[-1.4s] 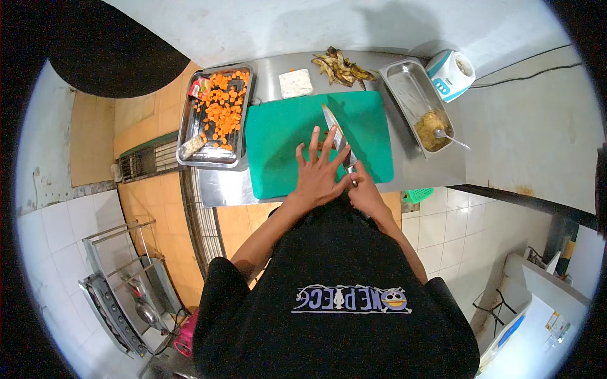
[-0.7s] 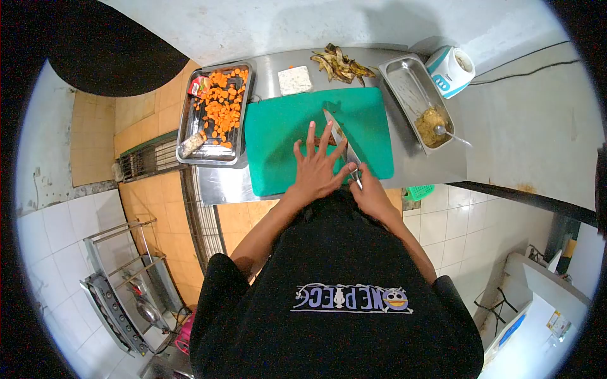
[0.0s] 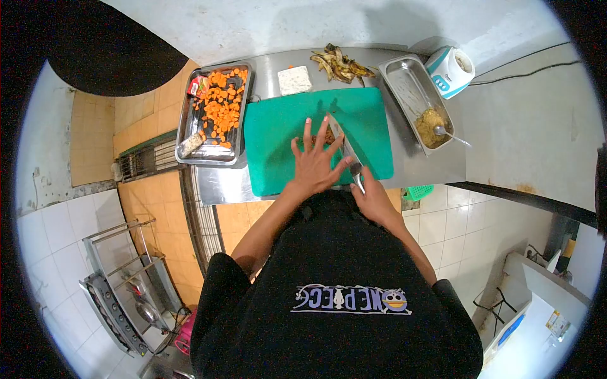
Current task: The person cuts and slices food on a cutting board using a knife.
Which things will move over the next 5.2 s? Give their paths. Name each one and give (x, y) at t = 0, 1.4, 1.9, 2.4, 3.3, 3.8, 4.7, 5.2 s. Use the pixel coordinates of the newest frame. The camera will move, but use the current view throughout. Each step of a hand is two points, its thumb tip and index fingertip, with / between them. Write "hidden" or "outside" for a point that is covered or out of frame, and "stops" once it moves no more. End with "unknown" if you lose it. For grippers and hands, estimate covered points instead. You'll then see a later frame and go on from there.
large kitchen knife: (349, 154) (356, 157) (358, 158) (356, 157) (344, 163) (349, 159) (354, 168) (354, 170)
left hand: (350, 160)/(341, 136) (347, 140)/(335, 117) (345, 136)/(334, 117) (302, 116)/(325, 115) (275, 126)/(323, 123) (278, 126)/(323, 124) (276, 137)/(320, 124) (277, 134)/(321, 126)
right hand: (353, 185)/(361, 174) (358, 187)/(367, 174) (359, 192)/(368, 177) (359, 186)/(363, 176) (350, 182)/(358, 184) (353, 175)/(359, 183) (359, 180)/(365, 198) (357, 180)/(365, 197)

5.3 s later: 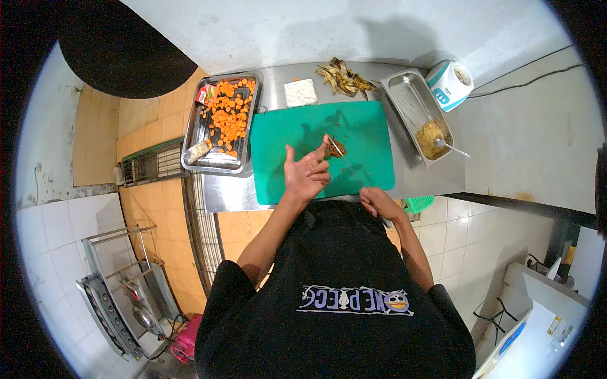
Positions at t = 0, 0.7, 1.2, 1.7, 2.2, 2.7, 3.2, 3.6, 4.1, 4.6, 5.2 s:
large kitchen knife: (358, 181) (363, 179) (365, 184) (365, 183) (366, 181) (364, 185) (363, 187) (364, 187) (367, 180) (363, 169) (356, 168)
left hand: (284, 143)/(327, 137) (329, 154)/(327, 146) (329, 165)/(328, 147) (326, 167)/(333, 143) (329, 168)/(331, 145) (325, 165)/(324, 148) (325, 164)/(325, 153) (324, 155)/(323, 149) (330, 153)/(325, 146) stops
right hand: (362, 187)/(369, 205) (366, 182)/(367, 202) (367, 181)/(372, 202) (368, 182)/(373, 203) (367, 180)/(372, 201) (366, 184)/(367, 206) (362, 188)/(366, 207) (362, 189)/(369, 207) (370, 188)/(379, 195) (366, 183)/(370, 182) (359, 185)/(352, 159)

